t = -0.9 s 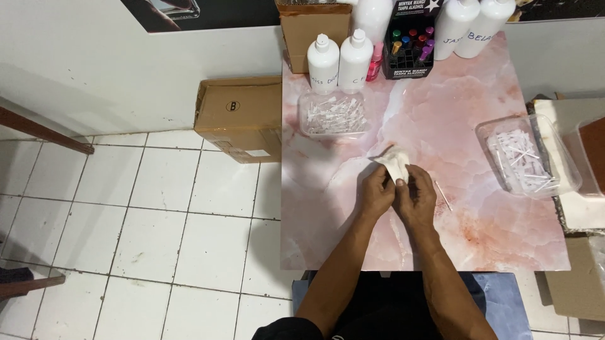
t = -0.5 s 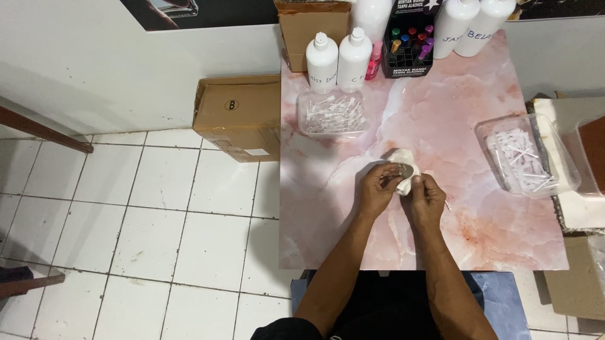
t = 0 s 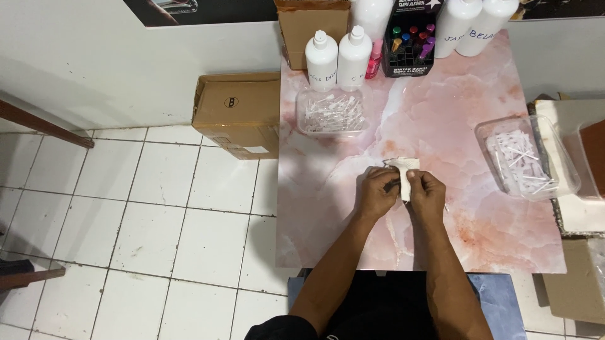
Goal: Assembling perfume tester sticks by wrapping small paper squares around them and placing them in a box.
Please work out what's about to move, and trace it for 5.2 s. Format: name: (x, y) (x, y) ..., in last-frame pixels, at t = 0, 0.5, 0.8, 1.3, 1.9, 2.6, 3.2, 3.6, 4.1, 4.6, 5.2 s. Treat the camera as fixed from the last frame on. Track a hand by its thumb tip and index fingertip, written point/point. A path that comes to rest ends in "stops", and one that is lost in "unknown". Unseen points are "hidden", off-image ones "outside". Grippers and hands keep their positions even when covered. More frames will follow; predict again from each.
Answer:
left hand: (398, 184)/(402, 178) (398, 182)/(400, 170) (389, 175)/(393, 162) (398, 175)/(395, 167) (401, 184)/(401, 165) (397, 177)/(400, 168) (392, 182)/(397, 172) (394, 179)/(399, 173) (385, 181)/(392, 172) (384, 172)/(387, 168) (383, 175)/(387, 170)
right hand: (409, 170)/(404, 175) (401, 173)/(404, 175) (393, 184)/(397, 175) (398, 182)/(401, 184) (407, 180)/(407, 178) (398, 184)/(400, 183) (402, 176)/(405, 170) (398, 184)/(403, 175) (384, 189)/(422, 169) (433, 173)/(425, 183) (386, 188)/(402, 171)

